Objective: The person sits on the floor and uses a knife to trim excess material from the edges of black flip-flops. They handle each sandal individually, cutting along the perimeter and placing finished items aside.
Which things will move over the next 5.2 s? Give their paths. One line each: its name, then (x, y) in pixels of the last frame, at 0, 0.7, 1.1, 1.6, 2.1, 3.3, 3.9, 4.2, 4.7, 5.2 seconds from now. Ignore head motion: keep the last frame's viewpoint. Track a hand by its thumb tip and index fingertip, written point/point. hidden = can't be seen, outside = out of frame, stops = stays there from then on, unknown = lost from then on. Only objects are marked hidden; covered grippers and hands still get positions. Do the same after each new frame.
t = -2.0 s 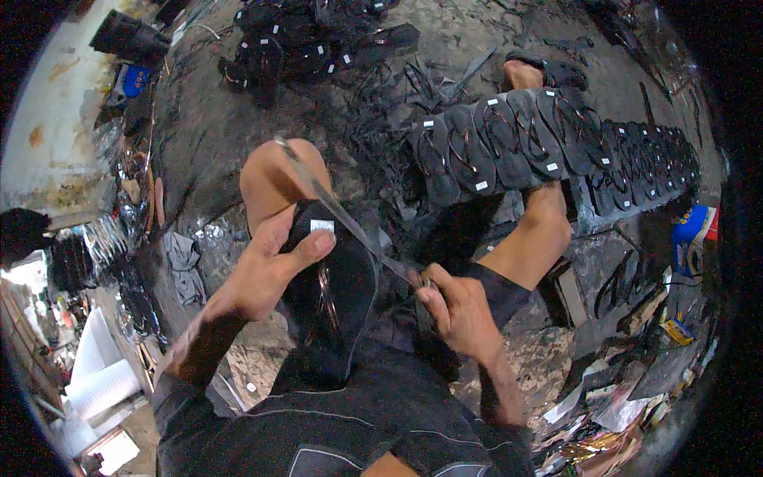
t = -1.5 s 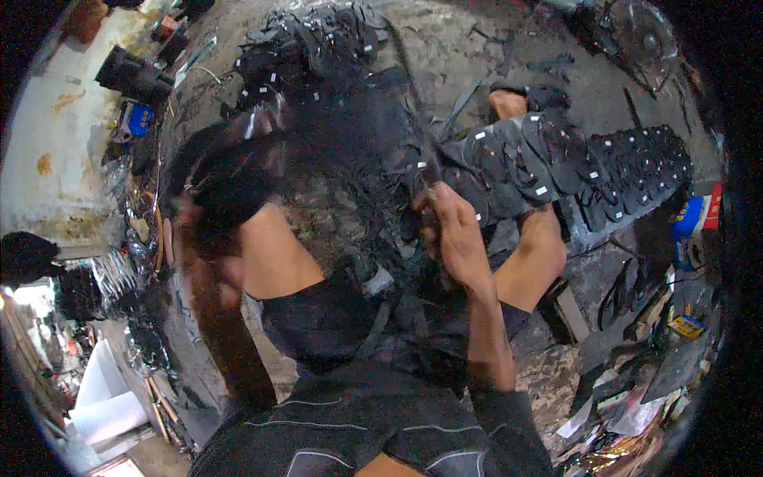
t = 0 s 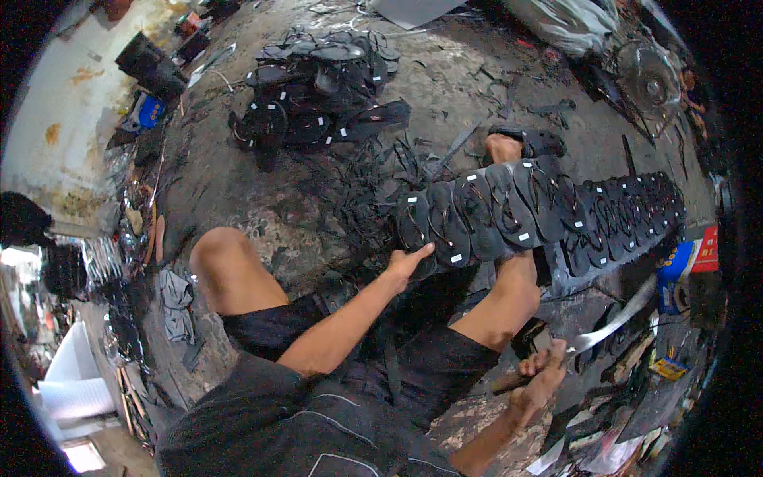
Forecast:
long-bladed knife: (602, 332) (408, 278) (398, 248) (396, 130) hidden (326, 293) (428, 350) (394, 317) (378, 237) (325, 248)
black flip-flop: (414, 233) (379, 190) (381, 200) (390, 199) (381, 239) (312, 359) (320, 230) (325, 249) (319, 272) (317, 286)
black flip-flop: (447, 224) (426, 198) (426, 204) (435, 203) (428, 218) stops
sheet of joined black flip-flops: (498, 211) (481, 206) (480, 208) (487, 207) stops
left hand: (421, 241)/(405, 244) (393, 196)/(388, 207) (395, 209)/(392, 218) (404, 207)/(399, 218) (393, 252)/(383, 246) (317, 326)/(316, 306) (327, 264)/(336, 252) (349, 300)/(348, 281) (333, 316)/(326, 291) (324, 328)/(323, 307)
right hand: (558, 336)/(547, 336) (403, 297)/(404, 307) (396, 254)/(400, 265) (408, 222)/(417, 219) (389, 194)/(389, 204) (374, 360)/(385, 357) (431, 349)/(422, 340) (411, 380)/(418, 378) (384, 331)/(384, 333) (365, 319)/(370, 317)

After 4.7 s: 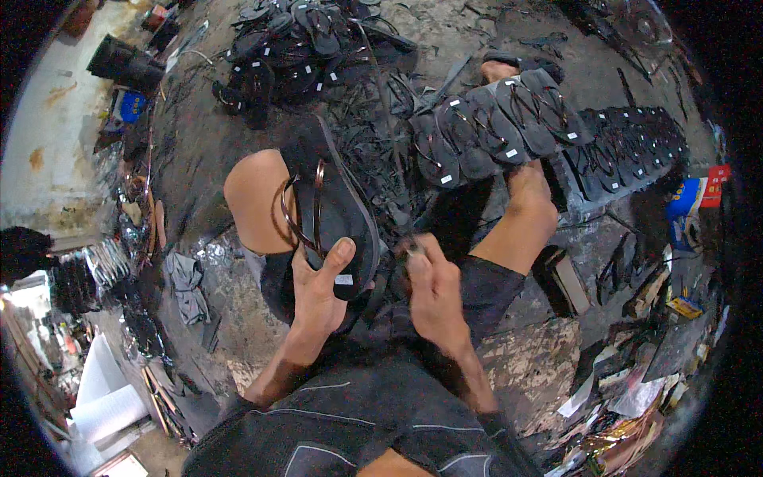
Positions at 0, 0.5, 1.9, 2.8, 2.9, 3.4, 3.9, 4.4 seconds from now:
long-bladed knife: (391, 155) (335, 179) (312, 204) (397, 213) (373, 206) (581, 262) (456, 200) (396, 192)
black flip-flop: (330, 205) (331, 219) (336, 277) (337, 198) (331, 198) hidden hidden hidden
black flip-flop: (434, 151) (434, 151) (434, 151) (434, 151) (434, 151) (434, 151) (370, 167) (366, 168)
sheet of joined black flip-flops: (498, 125) (498, 125) (498, 125) (498, 125) (498, 125) (498, 125) (445, 141) (430, 134)
left hand: (352, 244)/(341, 221) (343, 261)/(339, 241) (356, 245)/(345, 214) (372, 242)/(365, 214) (371, 256)/(363, 222) (429, 136)/(395, 141) (378, 175)/(362, 191) (377, 178)/(374, 191)
right hand: (409, 257)/(409, 261) (386, 250)/(391, 249) (392, 217)/(409, 224) (443, 286)/(449, 286) (431, 272)/(436, 274) (572, 269)/(550, 266) (451, 230)/(451, 229) (412, 238)/(427, 251)

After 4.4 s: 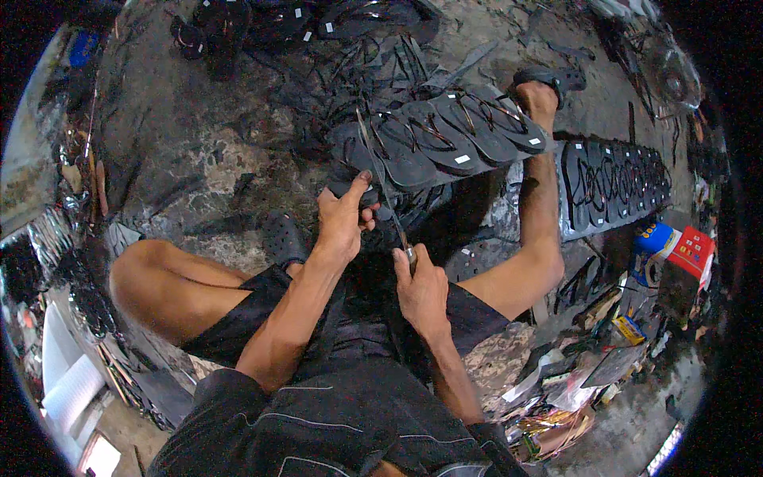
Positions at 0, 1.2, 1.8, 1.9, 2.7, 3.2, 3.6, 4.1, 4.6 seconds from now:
long-bladed knife: (384, 191) (498, 99) (388, 282) (367, 255) (472, 316) (401, 240) (464, 239) (467, 130) (490, 161)
black flip-flop: (353, 157) (397, 363) outside (389, 472) (530, 418) (439, 359) (427, 338) (399, 306) (424, 404)
sheet of joined black flip-flops: (444, 137) (482, 187) stops
left hand: (366, 175)/(357, 184) (350, 311)/(313, 255) (346, 325)/(352, 285) (365, 330)/(358, 278) (407, 233)/(423, 207) (392, 290)/(384, 248) (374, 304)/(367, 251) (362, 304)/(351, 274) (341, 253)/(346, 219)
right hand: (399, 250)/(411, 262) (393, 201)/(395, 174) (424, 354)/(431, 345) (438, 332)/(442, 313) (478, 327)/(466, 305) (453, 326)/(458, 317) (451, 266)/(437, 271) (446, 177)/(445, 172) (422, 300)/(430, 265)

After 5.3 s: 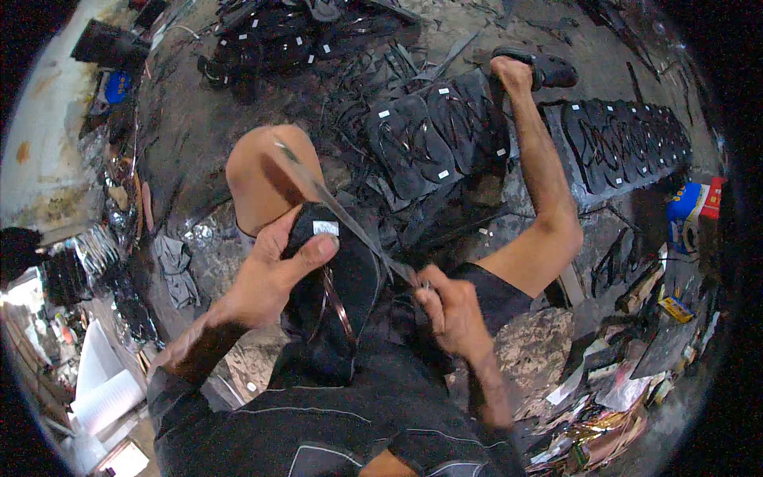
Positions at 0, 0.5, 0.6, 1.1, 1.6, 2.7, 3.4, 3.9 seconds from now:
long-bladed knife: (352, 224) (441, 133) (530, 113) (404, 239) (438, 197) (414, 196) (419, 199) hidden
black flip-flop: (334, 292) (349, 161) (311, 85) (323, 187) (332, 196) hidden hidden hidden
left hand: (329, 235)/(336, 221) (385, 223)/(394, 193) (357, 206)/(356, 171) (358, 243)/(351, 218) (336, 251)/(327, 205) (373, 146)/(372, 167) (379, 151)/(386, 166) (374, 155)/(379, 168)
right hand: (413, 293)/(418, 286) (451, 158)/(444, 141) (498, 189)/(485, 179) (438, 309)/(447, 305) (453, 201)/(435, 203) (425, 235)/(433, 247) (418, 196)/(429, 191) (408, 150)/(419, 155)

